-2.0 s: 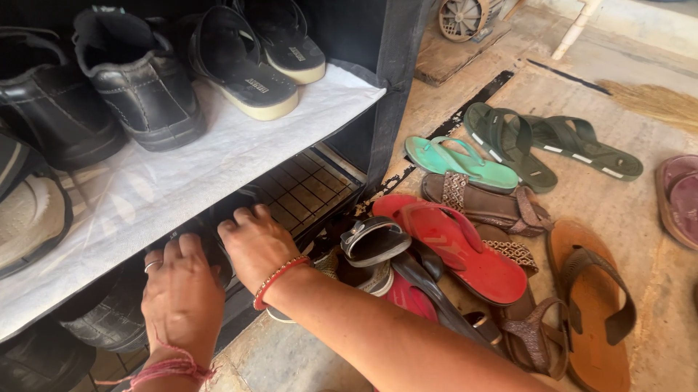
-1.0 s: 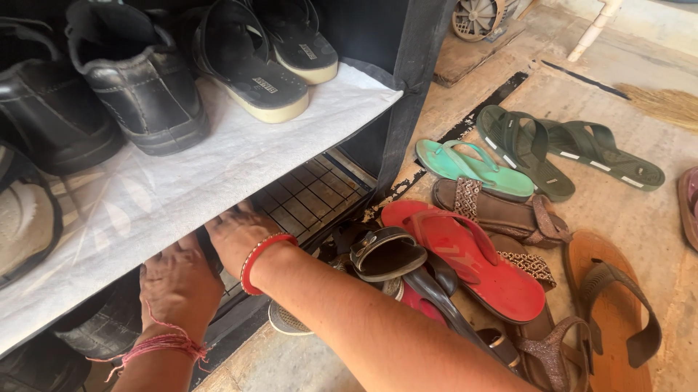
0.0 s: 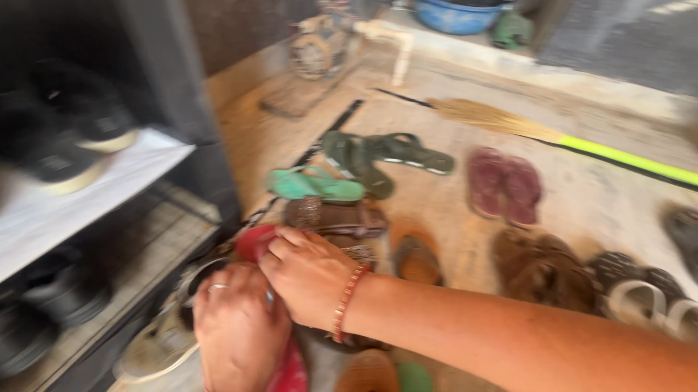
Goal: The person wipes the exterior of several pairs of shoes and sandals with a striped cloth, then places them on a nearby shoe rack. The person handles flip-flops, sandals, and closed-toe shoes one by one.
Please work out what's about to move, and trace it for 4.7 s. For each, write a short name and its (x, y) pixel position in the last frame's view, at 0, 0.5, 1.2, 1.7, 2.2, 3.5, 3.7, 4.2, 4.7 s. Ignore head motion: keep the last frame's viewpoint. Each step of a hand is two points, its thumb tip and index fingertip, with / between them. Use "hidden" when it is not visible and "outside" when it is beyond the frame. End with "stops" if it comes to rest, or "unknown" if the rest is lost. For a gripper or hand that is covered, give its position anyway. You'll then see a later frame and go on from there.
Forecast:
black sandal with red accents: hidden outside outside outside outside outside outside (609, 281) (367, 237)
black sandal with red accents: hidden hidden outside outside outside outside outside (616, 284) (395, 262)
left hand: (272, 291)/(263, 279) (434, 274)/(427, 267) outside/(697, 270) outside outside outside outside (682, 346)/(655, 255) (449, 352)/(418, 269)
right hand: (286, 287)/(272, 257) (454, 286)/(446, 266) outside outside outside outside outside (688, 289)/(672, 264) (474, 313)/(434, 233)

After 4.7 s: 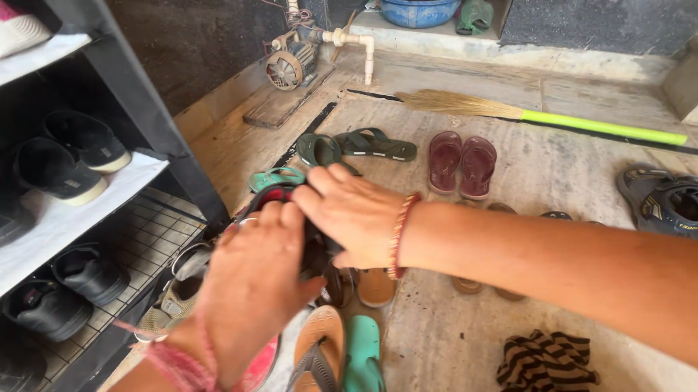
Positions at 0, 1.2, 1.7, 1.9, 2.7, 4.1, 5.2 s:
black sandal with red accents: (273, 212) outside (6, 146) outside (24, 138) outside hidden
black sandal with red accents: (316, 234) (52, 137) (59, 109) (46, 106) (63, 104) (46, 114) hidden
left hand: (317, 289)/(289, 230) (77, 248)/(30, 213) (77, 199)/(39, 162) (65, 184)/(23, 151) (54, 171)/(45, 156) (46, 178)/(41, 178) (406, 143)/(407, 143)
right hand: (346, 262)/(305, 203) (69, 192)/(33, 170) (75, 154)/(41, 137) (58, 143)/(28, 127) (67, 146)/(36, 116) (96, 197)/(94, 184) (440, 167)/(428, 136)

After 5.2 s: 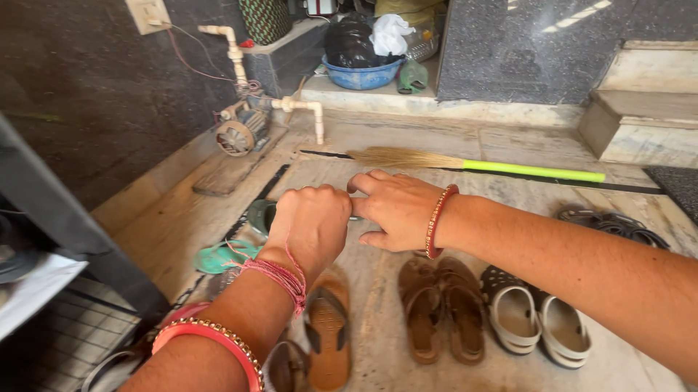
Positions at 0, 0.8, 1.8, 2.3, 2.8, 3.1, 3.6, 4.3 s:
black and beige clog: (510, 309) (510, 309) (518, 303) (518, 305) (532, 256) (470, 226) (310, 234) outside
black and beige clog: (561, 324) (561, 324) (571, 315) (572, 315) (590, 270) (517, 232) (366, 224) (78, 339)
left hand: (328, 220)/(330, 219) (490, 280)/(487, 267) (532, 355)/(534, 339) (519, 361)/(522, 344) (523, 304)/(528, 298) (458, 276)/(463, 267) (318, 294)/(325, 281) outside
right hand: (365, 244)/(349, 211) (513, 291)/(504, 267) (577, 382)/(569, 375) (572, 376)/(562, 365) (573, 322)/(562, 309) (502, 291)/(496, 273) (370, 293)/(365, 270) outside/(126, 374)

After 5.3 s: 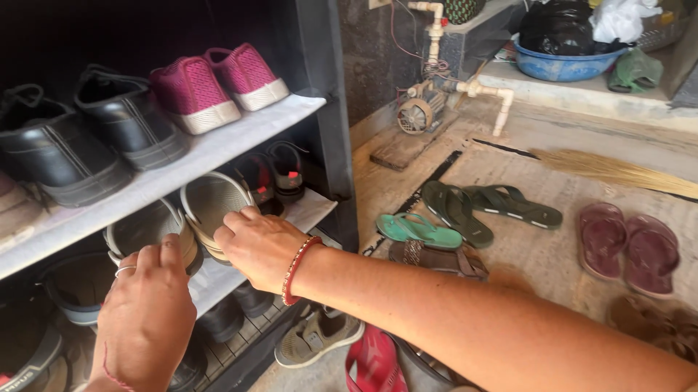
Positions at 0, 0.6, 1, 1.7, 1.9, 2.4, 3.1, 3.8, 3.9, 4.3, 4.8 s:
black and beige clog: (147, 234) (137, 223) (136, 212) (133, 214) (126, 216) (129, 218) hidden hidden hidden hidden hidden
black and beige clog: (218, 207) (173, 209) (171, 206) (181, 197) (177, 198) (191, 188) stops
left hand: (177, 276)/(168, 242) (137, 247)/(128, 221) (145, 234)/(132, 208) (179, 250)/(155, 202) (171, 247)/(155, 207) (237, 261)/(225, 267) (628, 241)/(630, 247) outside outside outside outside
right hand: (245, 259)/(234, 245) (193, 223)/(171, 198) (184, 216)/(160, 185) (184, 230)/(161, 191) (190, 232)/(160, 196) (267, 269)/(233, 232) outside/(683, 225) outside outside outside outside

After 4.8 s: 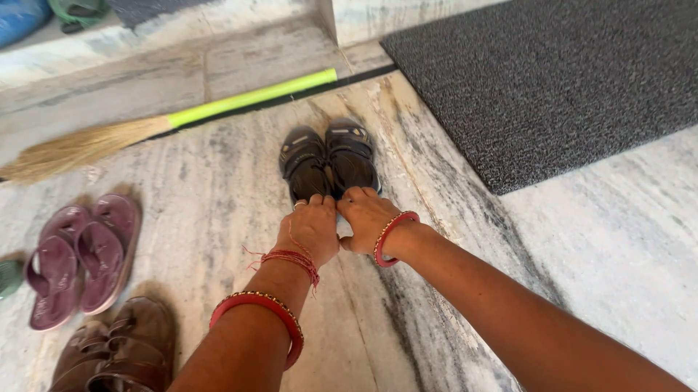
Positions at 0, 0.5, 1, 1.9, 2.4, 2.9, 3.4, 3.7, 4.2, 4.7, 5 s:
navy strap sandal: (305, 169) (304, 173) (298, 197) outside outside hidden hidden hidden hidden hidden hidden
navy strap sandal: (352, 160) (352, 162) (350, 184) (70, 245) outside outside hidden hidden hidden hidden hidden
left hand: (336, 242)/(327, 209) (339, 239)/(322, 190) (330, 246)/(326, 238) outside outside unknown
right hand: (345, 245)/(342, 212) (344, 240)/(344, 185) (354, 244)/(347, 228) (33, 339)/(18, 328) outside unknown

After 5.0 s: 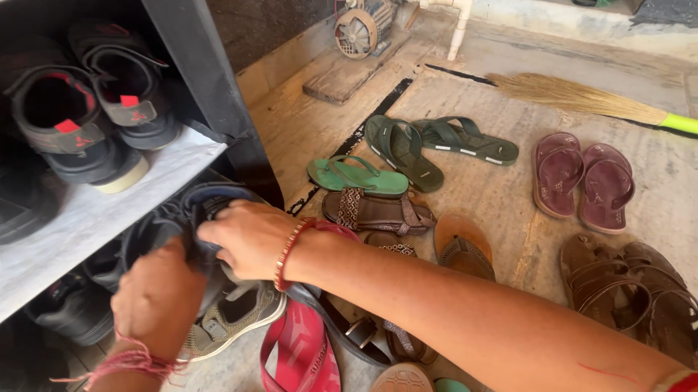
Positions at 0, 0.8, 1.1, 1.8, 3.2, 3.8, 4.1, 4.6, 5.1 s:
navy strap sandal: (158, 242) (164, 235) (166, 228) (169, 229) (162, 222) (155, 246) stops
navy strap sandal: (215, 212) (217, 197) (222, 200) (219, 201) (206, 192) (202, 211) stops
olive mesh sneaker: (232, 319) (232, 319) (232, 319) (232, 319) (232, 319) (232, 319) (209, 343) (259, 349) (597, 351)
left hand: (193, 266)/(185, 251) (184, 247)/(156, 247) (191, 248)/(164, 242) (215, 273)/(165, 240) (190, 254)/(158, 216) (196, 342)/(196, 325) (196, 365)/(185, 345) (246, 282)/(240, 294) (542, 284)/(484, 273)
right hand: (225, 256)/(219, 243) (213, 226)/(208, 211) (241, 261)/(206, 215) (243, 236)/(200, 219) (222, 241)/(190, 217) (226, 328)/(235, 322) (236, 354)/(235, 338) (246, 314)/(247, 318) (587, 318)/(580, 304)

